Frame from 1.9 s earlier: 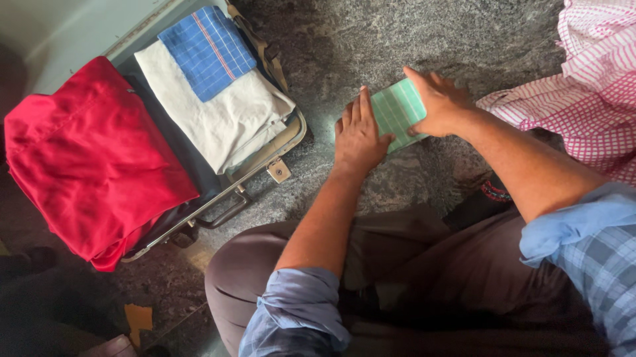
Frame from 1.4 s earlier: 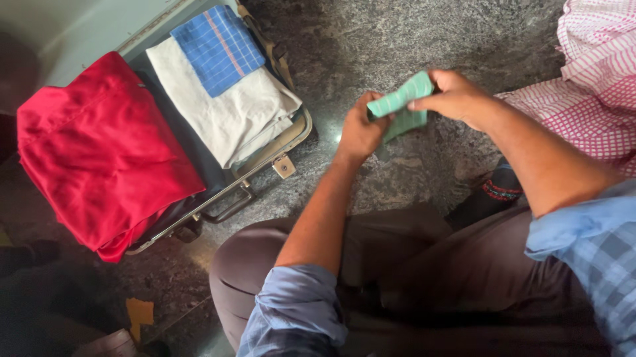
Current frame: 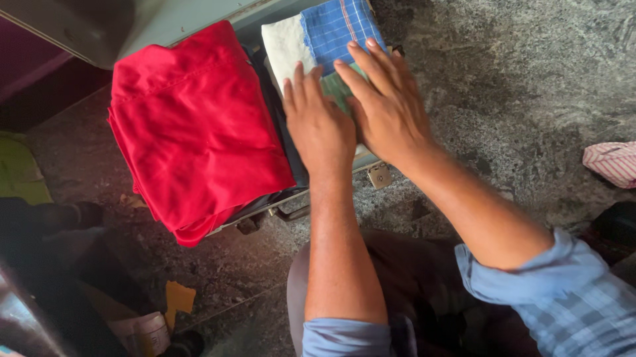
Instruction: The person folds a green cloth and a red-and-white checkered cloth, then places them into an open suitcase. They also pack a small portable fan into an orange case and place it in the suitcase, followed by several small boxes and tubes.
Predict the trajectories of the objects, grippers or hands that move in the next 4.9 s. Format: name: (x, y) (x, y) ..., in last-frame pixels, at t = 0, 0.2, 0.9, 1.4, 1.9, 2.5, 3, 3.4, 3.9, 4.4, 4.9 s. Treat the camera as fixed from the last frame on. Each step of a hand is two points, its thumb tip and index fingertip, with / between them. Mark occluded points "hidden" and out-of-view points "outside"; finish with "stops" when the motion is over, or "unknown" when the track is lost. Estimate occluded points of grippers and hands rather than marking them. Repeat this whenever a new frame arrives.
green striped cloth: (339, 94) (340, 90) (346, 80) stops
red-and-white checkered cloth: (612, 163) (612, 163) (612, 163) (612, 163) (612, 163) outside outside outside (580, 142) (632, 141) (593, 148)
left hand: (327, 96)/(317, 63) (341, 98)/(322, 64) (342, 99)/(321, 67) (347, 91)/(322, 60) (524, 115)/(540, 62) (594, 136)/(603, 82) (604, 96)/(605, 80) (507, 23)/(495, 47) (421, 111)/(405, 121) (503, 161)/(510, 141) (401, 110)/(403, 99)
right hand: (351, 100)/(343, 66) (348, 97)/(337, 61) (350, 98)/(345, 61) (363, 100)/(356, 57) (552, 116)/(563, 59) (588, 123)/(588, 120) (619, 73)/(635, 66) outside outside (547, 180)/(571, 160) (605, 193)/outside

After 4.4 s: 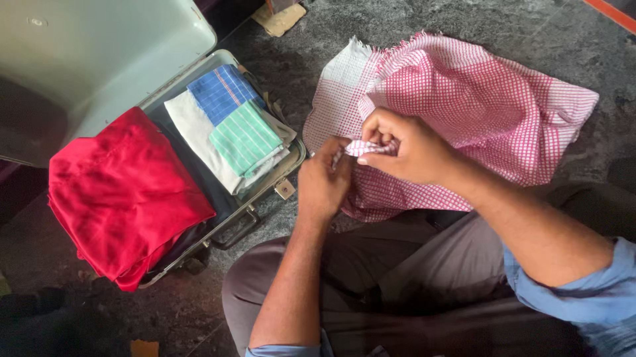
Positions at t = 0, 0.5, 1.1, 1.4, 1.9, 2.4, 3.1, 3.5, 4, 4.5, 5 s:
red-and-white checkered cloth: (447, 114) (416, 127) (430, 120) (422, 118) (391, 146) (411, 146) (406, 147) (406, 133) (427, 125) (404, 148) (415, 132)
left hand: (347, 157)/(348, 142) (258, 146)/(252, 139) (369, 170)/(345, 126) (335, 155)/(335, 139) (257, 151)/(255, 142) (354, 156)/(339, 121) (348, 165)/(341, 136) (329, 162)/(318, 159) (357, 152)/(354, 142) (298, 154)/(297, 141) (304, 147)/(306, 146)
right hand: (360, 161)/(366, 142) (381, 156)/(403, 144) (353, 142)/(362, 131) (365, 165)/(362, 140) (442, 86)/(438, 77) (367, 147)/(364, 133) (384, 134)/(376, 128) (458, 55)/(456, 45) (361, 151)/(346, 132) (405, 110)/(397, 101) (466, 39)/(479, 9)

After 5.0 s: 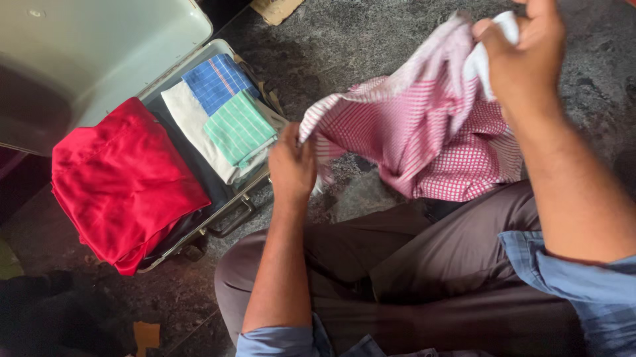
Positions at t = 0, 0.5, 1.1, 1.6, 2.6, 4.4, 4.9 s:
red-and-white checkered cloth: (422, 124) (441, 128) (427, 133) (460, 118) (438, 144) (373, 21) (421, 55)
left hand: (310, 136)/(312, 135) (354, 144)/(355, 131) (329, 131)/(320, 110) (369, 136)/(364, 107) (374, 143)/(375, 124) outside (225, 121)/(228, 115)
right hand: (477, 25)/outside (360, 140)/(349, 120) (468, 59)/(463, 39) (376, 136)/(372, 125) (407, 118)/(397, 112) outside outside

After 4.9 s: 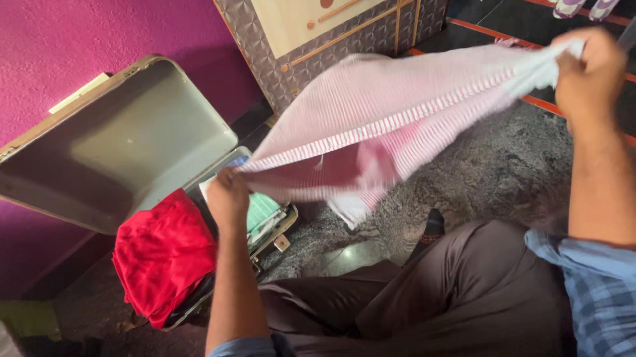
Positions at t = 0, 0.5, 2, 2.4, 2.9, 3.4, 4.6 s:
red-and-white checkered cloth: (378, 124) (389, 171) (397, 107) (388, 146) (385, 137) (383, 73) (390, 161)
left hand: (236, 172)/(238, 168) (249, 180)/(244, 174) (243, 174)/(247, 164) (289, 225)/(290, 217) (288, 182)/(290, 179) (212, 112)/(210, 102) (271, 194)/(270, 185)
right hand: (560, 61)/(557, 54) (549, 97)/(547, 93) unknown

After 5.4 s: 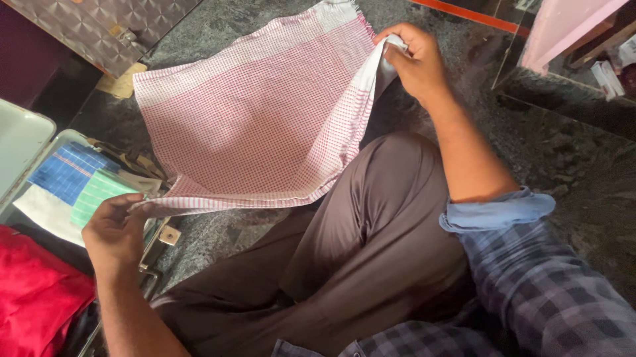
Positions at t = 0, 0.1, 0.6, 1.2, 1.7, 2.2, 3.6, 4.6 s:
red-and-white checkered cloth: (258, 119) (256, 119) (243, 100) (254, 119) (232, 109) (234, 121) (216, 117) (244, 151)
left hand: (141, 205)/(135, 198) (138, 202)/(133, 194) (88, 236)/(93, 233) (160, 179)/(162, 174) (242, 167)/(226, 149) (203, 189)/(203, 181) (237, 182)/(222, 159) (277, 187)/(241, 157)
right hand: (388, 48)/(384, 40) (391, 44)/(386, 37) outside (325, 31)/(336, 16) (243, 159)/(239, 147) (287, 116)/(279, 105) (237, 161)/(230, 144) (284, 110)/(281, 101)

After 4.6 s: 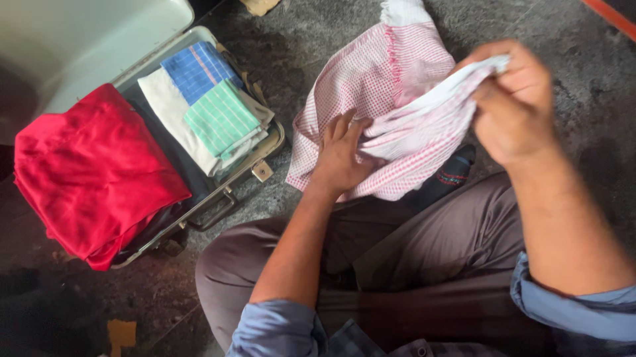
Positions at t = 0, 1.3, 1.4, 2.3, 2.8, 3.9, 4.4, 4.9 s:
red-and-white checkered cloth: (383, 109) outside outside outside outside outside (378, 112) (373, 108)
left hand: (384, 158)/(364, 114) outside unknown

